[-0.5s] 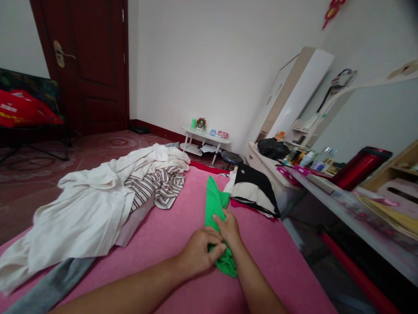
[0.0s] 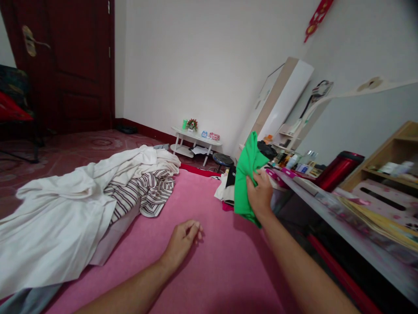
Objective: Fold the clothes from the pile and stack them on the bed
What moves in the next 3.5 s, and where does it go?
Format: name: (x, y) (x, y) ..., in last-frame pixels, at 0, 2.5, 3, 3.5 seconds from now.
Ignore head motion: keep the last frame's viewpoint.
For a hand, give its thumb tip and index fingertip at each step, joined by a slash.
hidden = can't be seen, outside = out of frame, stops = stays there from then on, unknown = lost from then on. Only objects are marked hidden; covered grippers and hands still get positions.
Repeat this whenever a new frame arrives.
green buttoned shirt: (249, 177) (243, 190) stops
left hand: (200, 222)/(203, 234) (204, 237)/(204, 245) (204, 236)/(204, 245) unknown

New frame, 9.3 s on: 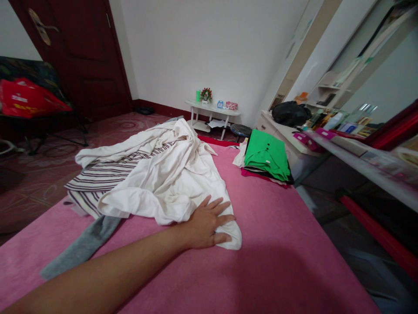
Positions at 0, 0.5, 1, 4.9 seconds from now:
white T-shirt: (178, 183) (177, 183) (177, 183) (201, 227)
left hand: (231, 243)/(237, 218) (231, 243)/(237, 218) (224, 257)/(232, 232) (131, 214)/(141, 211)

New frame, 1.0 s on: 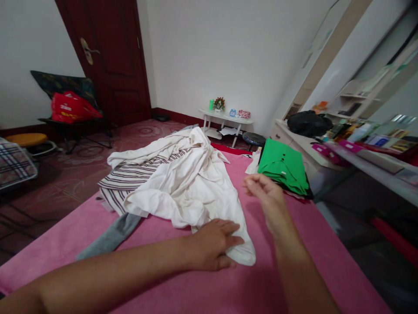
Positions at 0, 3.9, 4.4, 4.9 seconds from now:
white T-shirt: (193, 188) (215, 234) (206, 276) (235, 218)
left hand: (237, 269)/(246, 243) (153, 213)/(162, 212) (159, 186)/(164, 179) (193, 236)/(212, 231)
right hand: (249, 183)/(246, 183) (251, 233)/(247, 214) unknown

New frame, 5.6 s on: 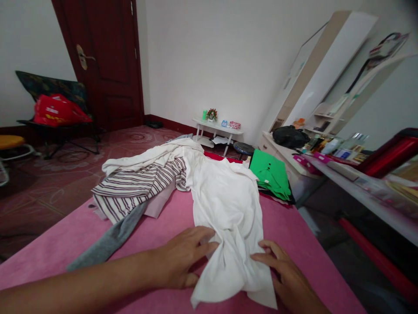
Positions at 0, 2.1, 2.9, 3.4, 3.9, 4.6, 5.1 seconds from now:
white T-shirt: (229, 222) (220, 230) (204, 229) (203, 230) (203, 226) (204, 222) (211, 217)
left hand: (203, 285)/(221, 247) (219, 227)/(224, 211) unknown
right hand: (265, 271)/(251, 258) (276, 204)/(288, 201) (235, 196)/(234, 191) unknown

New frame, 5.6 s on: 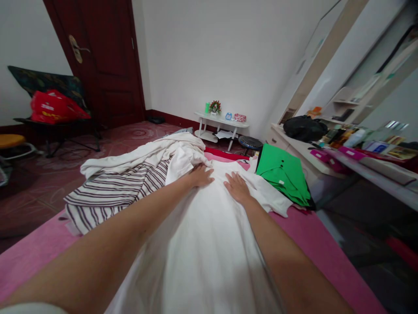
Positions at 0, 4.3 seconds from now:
white T-shirt: (212, 231) (222, 234)
left hand: (214, 181)/(213, 171) (215, 213)/(218, 197)

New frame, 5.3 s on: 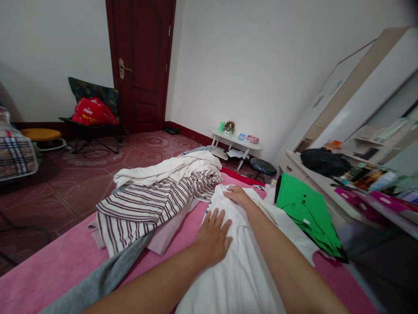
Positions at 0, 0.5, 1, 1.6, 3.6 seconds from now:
right hand: (222, 192)/(226, 193) (225, 182)/(229, 184) unknown

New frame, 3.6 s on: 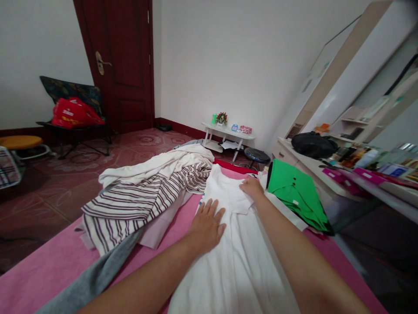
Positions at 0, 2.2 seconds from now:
white T-shirt: (234, 244) (240, 266)
right hand: (243, 186)/(243, 185) (305, 215)/(308, 218)

